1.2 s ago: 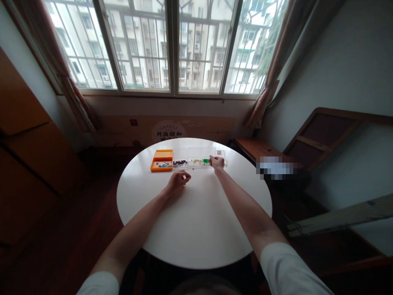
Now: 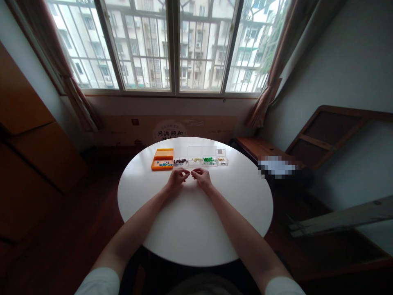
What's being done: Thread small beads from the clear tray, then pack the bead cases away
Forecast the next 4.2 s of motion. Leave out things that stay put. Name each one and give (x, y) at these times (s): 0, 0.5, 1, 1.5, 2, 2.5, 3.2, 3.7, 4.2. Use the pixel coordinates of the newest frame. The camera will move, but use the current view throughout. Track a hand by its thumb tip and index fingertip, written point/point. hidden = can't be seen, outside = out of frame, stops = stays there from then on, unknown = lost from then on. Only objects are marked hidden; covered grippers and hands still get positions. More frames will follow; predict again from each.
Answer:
thin thread with beads: (190, 172) (189, 174) (189, 174) (189, 174) (189, 174) (189, 174) (182, 168) (168, 166) hidden
left hand: (191, 175)/(191, 174) (190, 175)/(191, 174) (190, 175)/(189, 175) (190, 174)/(190, 174) (190, 174)/(190, 174) (190, 175)/(190, 175) (181, 169)/(181, 168) (168, 165)/(167, 165) (171, 168)/(168, 166)

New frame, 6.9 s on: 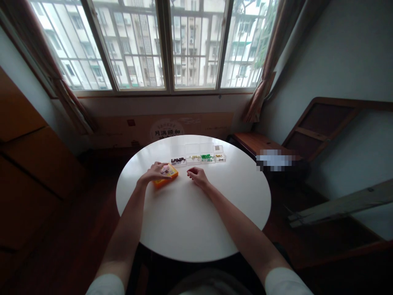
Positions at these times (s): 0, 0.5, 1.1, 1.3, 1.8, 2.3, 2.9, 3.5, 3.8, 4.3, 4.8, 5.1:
orange bead case: (165, 177) (168, 179) (168, 179) (168, 179) (168, 179) (168, 179) (168, 179) (168, 177) (168, 177) (169, 175) (174, 172) (182, 171)
clear case of dark beads: (178, 160) (178, 160) (181, 160) (180, 159) (180, 160) (179, 159) (166, 169) (167, 172) (167, 171) (169, 170) (173, 167) (181, 166)
clear case of pale beads: (193, 157) (193, 157) (193, 157) (193, 157) (193, 157) (193, 157) (193, 157) (193, 158) (193, 159) (193, 160) (194, 160) (183, 158)
left hand: (170, 177)/(167, 165) (178, 163)/(172, 150) (180, 164)/(180, 146) (181, 162)/(181, 155) (182, 163)/(182, 162) (178, 164)/(181, 156) (169, 175)/(170, 164) (166, 186)/(167, 168) (166, 184)/(168, 168) (168, 182)/(170, 166) (172, 172)/(169, 159) (180, 170)/(174, 155)
right hand: (188, 173)/(188, 173) (188, 172)/(187, 173) (187, 173)/(186, 173) (187, 173)/(186, 174) (187, 173)/(185, 174) (187, 173)/(185, 173) (190, 158)/(187, 156) (196, 147)/(193, 148) (193, 156)/(194, 156) (192, 166)/(193, 163) (196, 165)/(196, 157) (188, 162)/(185, 151)

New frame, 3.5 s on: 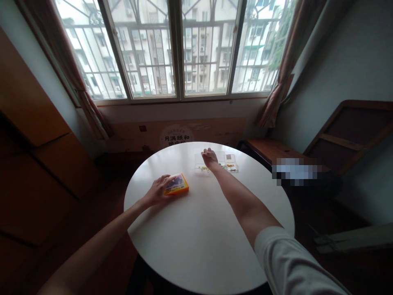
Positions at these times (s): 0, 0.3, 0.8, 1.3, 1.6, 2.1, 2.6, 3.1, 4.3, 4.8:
orange bead case: (176, 188) (176, 187) (177, 185) (182, 181) (191, 181) stops
clear case of dark beads: (175, 181) (175, 181) (177, 179) (182, 175) (190, 175) stops
clear case of pale beads: (202, 167) (202, 168) (202, 169) (203, 169) (192, 167) (192, 170) stops
clear case of green beads: (218, 167) (218, 167) (218, 167) (218, 167) (218, 167) (218, 167) (215, 168) (215, 170) (190, 163) (190, 167)
left hand: (174, 196)/(175, 178) (174, 195)/(176, 177) (175, 192)/(178, 176) (180, 182)/(177, 168) (188, 180)/(183, 163) (188, 178)/(186, 166) (189, 178)/(187, 166) (188, 178)/(186, 166) (188, 179)/(180, 161) (188, 177)/(185, 163)
right hand: (205, 156)/(203, 157) (202, 165)/(203, 165) (201, 176)/(202, 172) (205, 174)/(206, 167) (197, 172)/(194, 160) (206, 159)/(205, 148) (219, 161)/(215, 156) (215, 173)/(214, 170) (193, 169)/(190, 158) (221, 157)/(217, 149)

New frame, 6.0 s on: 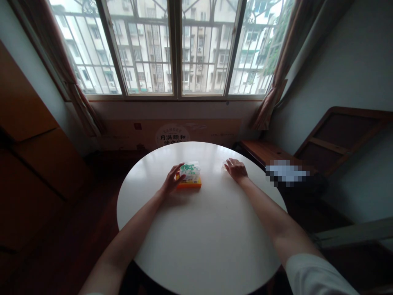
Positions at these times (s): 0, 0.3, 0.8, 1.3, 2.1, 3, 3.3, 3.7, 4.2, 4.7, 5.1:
orange bead case: (189, 181) (189, 181) (189, 181) (189, 181) (188, 182) (232, 167) stops
clear case of dark beads: (189, 177) (189, 177) (189, 177) (189, 177) (189, 178) (234, 164) stops
clear case of pale beads: (189, 173) (189, 173) (189, 173) (189, 173) (190, 173) (236, 161) stops
clear case of green beads: (189, 168) (189, 168) (189, 168) (189, 168) (190, 168) (236, 157) stops
small clear case of gold beads: (227, 167) (226, 167) (226, 172) (207, 157) (191, 163) (238, 153) stops
left hand: (184, 176)/(184, 164) (185, 176)/(184, 164) (183, 175)/(179, 161) (170, 168)/(173, 160) (165, 165)/(174, 165) (173, 170)/(178, 173) (176, 173)/(180, 175) (197, 197)/(196, 179) unknown
right hand: (227, 166)/(227, 161) (227, 170)/(225, 166) (227, 175)/(225, 170) (206, 163)/(203, 155) (197, 188)/(194, 166) (233, 174)/(250, 158) (234, 170)/(253, 159) (223, 185)/(223, 171) (213, 194)/(211, 180) unknown

